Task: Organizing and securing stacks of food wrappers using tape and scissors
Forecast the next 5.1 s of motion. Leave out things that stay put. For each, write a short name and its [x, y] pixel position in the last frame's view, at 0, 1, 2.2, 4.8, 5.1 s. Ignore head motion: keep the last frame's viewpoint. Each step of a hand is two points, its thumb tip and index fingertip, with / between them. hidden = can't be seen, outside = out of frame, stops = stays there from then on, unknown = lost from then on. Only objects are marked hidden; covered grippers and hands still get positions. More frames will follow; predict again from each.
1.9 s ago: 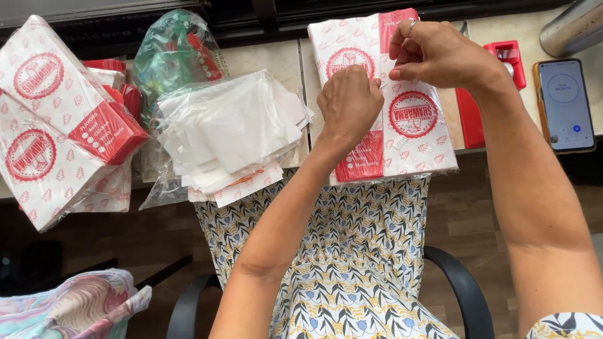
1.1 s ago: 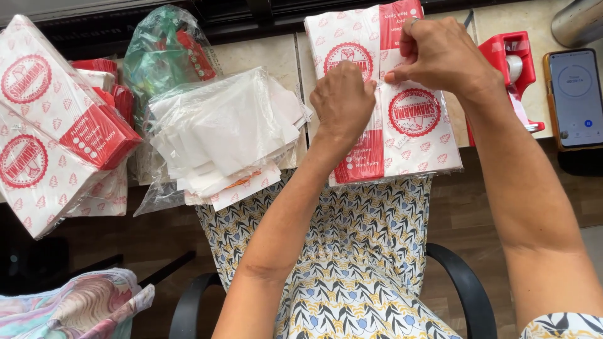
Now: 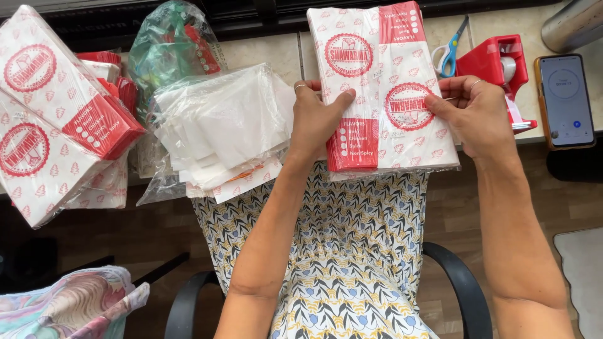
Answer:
plastic-wrapped pack of shawarma wrappers: [383, 89] [336, 79] [286, 80] [366, 88] [366, 88]
plastic-wrapped pack of shawarma wrappers: hidden [405, 47] [391, 97] [531, 103] [503, 97]
left hand: [351, 91]/[326, 91] [307, 104]/[286, 69] [254, 104]/[240, 77] [392, 137]/[381, 135] [387, 125]/[387, 128]
right hand: [424, 101]/[435, 88] [367, 108]/[402, 77] [404, 97]/[424, 89] [591, 108]/[552, 83] [564, 99]/[573, 82]

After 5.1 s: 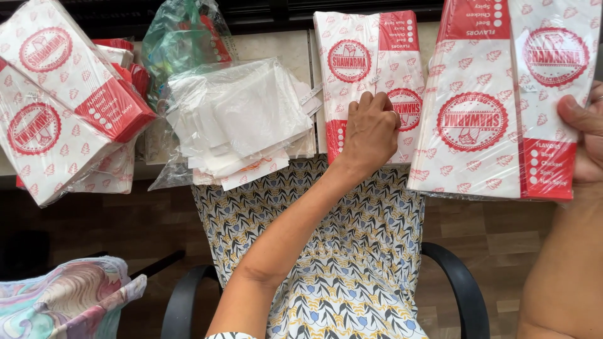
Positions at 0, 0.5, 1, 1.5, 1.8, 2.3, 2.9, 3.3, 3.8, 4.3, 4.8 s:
plastic-wrapped pack of shawarma wrappers: [504, 99] [405, 80] [382, 84] stops
strip of clear tape: hidden hidden hidden hidden hidden hidden hidden hidden [523, 137] [528, 146] [435, 92]
left hand: [393, 122]/[393, 126] [305, 85]/[303, 79] [351, 101]/[343, 87] [373, 120]/[371, 118] [367, 101]/[367, 98] [373, 94]/[373, 93] [497, 132]/[487, 120] [485, 123]/[491, 131] [484, 122]/[488, 134] [492, 126]/[490, 131] [445, 97]/[425, 90]
right hand: [562, 101]/[571, 86] [443, 79]/[458, 69] [417, 81]/[430, 70] [398, 76]/[401, 72] [379, 72]/[382, 67] [440, 75]/[446, 69] [523, 104]/[520, 114] [534, 117]/[538, 123] [525, 145]/[525, 147] [531, 146]/[533, 148] [448, 90]/[446, 84]

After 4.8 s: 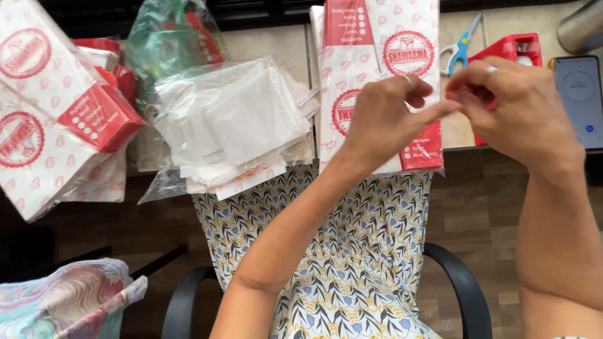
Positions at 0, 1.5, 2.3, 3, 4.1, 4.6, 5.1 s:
strip of clear tape: [443, 97] [388, 72] [388, 71] [381, 77] hidden hidden hidden
strip of clear tape: hidden hidden hidden hidden hidden [524, 105] [414, 112]
left hand: [453, 104]/[432, 94] [371, 80]/[359, 86] [370, 75]/[360, 78] [359, 78]/[356, 78] [361, 118]/[358, 108] [370, 110]/[376, 98] [410, 120]/[406, 87]
right hand: [457, 94]/[454, 88] [392, 69]/[402, 52] [392, 69]/[403, 57] [388, 74]/[409, 62] [430, 95]/[439, 91] [546, 98]/[537, 104] [415, 122]/[422, 111]

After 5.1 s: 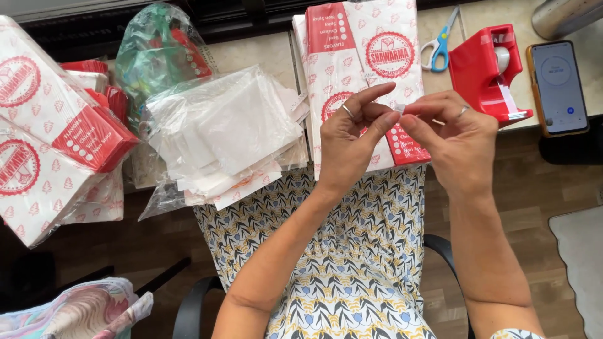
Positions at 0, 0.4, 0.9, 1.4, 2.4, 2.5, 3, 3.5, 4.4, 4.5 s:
plastic-wrapped pack of shawarma wrappers: [40, 130] [40, 130] [40, 130] [27, 126] [181, 151] [280, 126] [370, 80] [373, 84] [390, 75] [392, 73]
strip of clear tape: [399, 111] [400, 122] hidden hidden [411, 128] [434, 114] hidden hidden hidden hidden
left hand: [396, 119]/[390, 88] [362, 132]/[359, 121] [124, 162]/[115, 163] [13, 207]/[38, 220] [96, 296]/[77, 213] [220, 245]/[202, 149] [341, 139]/[316, 103] [347, 133]/[314, 87] [364, 129]/[344, 87] [366, 131]/[346, 89]
right hand: [402, 121]/[408, 110] [408, 117]/[412, 110] [447, 106]/[447, 108] [439, 116]/[444, 111] [416, 125]/[411, 124] [436, 114]/[430, 115] [421, 82]/[426, 83] [423, 79]/[428, 79] [443, 54]/[452, 52] [444, 52]/[455, 50]

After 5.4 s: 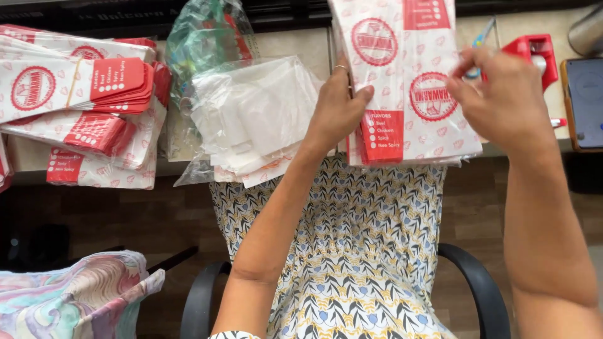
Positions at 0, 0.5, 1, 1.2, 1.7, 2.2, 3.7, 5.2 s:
plastic-wrapped pack of shawarma wrappers: [405, 73] [382, 75] stops
rubber-banded bundle of shawarma wrappers: [71, 87] [71, 87] [71, 87] [64, 86] outside [267, 101] [287, 105] [287, 105]
plastic-wrapped pack of shawarma wrappers: [68, 129] [68, 129] [68, 129] [68, 129] [68, 129] [68, 129] [55, 125] [440, 67]
left hand: [374, 87]/[363, 73] [305, 89]/[279, 54] [76, 100]/[50, 92] [139, 116]/[91, 64] outside [271, 154]/[279, 137] [29, 166]/[1, 181] [391, 95]/[380, 63]
right hand: [448, 82]/[456, 83] [459, 111]/[467, 113] [446, 118]/[453, 115] [446, 121]/[451, 119] [445, 123]/[450, 122] [443, 126]/[449, 122] [441, 128]/[447, 125] [511, 63]/[528, 60]

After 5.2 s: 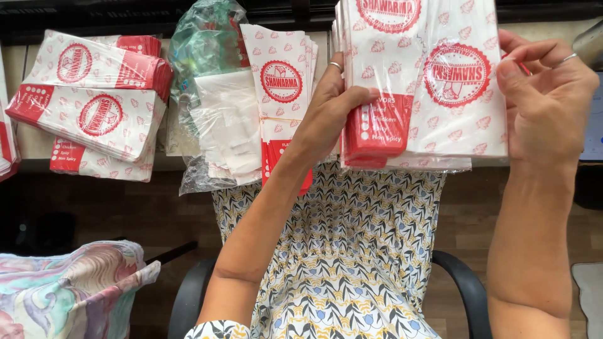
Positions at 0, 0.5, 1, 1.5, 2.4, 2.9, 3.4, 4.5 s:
plastic-wrapped pack of shawarma wrappers: [424, 66] [462, 63] [376, 63] [421, 60] [412, 69] [412, 69] [412, 69] hidden
plastic-wrapped pack of shawarma wrappers: [94, 90] [94, 90] [94, 90] [94, 90] [94, 90] [95, 85] [30, 101] [418, 73]
left hand: [375, 92]/[368, 61] [411, 103]/[407, 92] [361, 60]/[363, 56] [381, 85]/[372, 52] [135, 80]/[104, 69] [106, 125]/[102, 146] [12, 148]/outside [369, 99]/[328, 51]
right hand: [495, 64]/[511, 62] [532, 45]/[547, 35] [406, 63]/[399, 58] [476, 101]/[484, 98] unknown

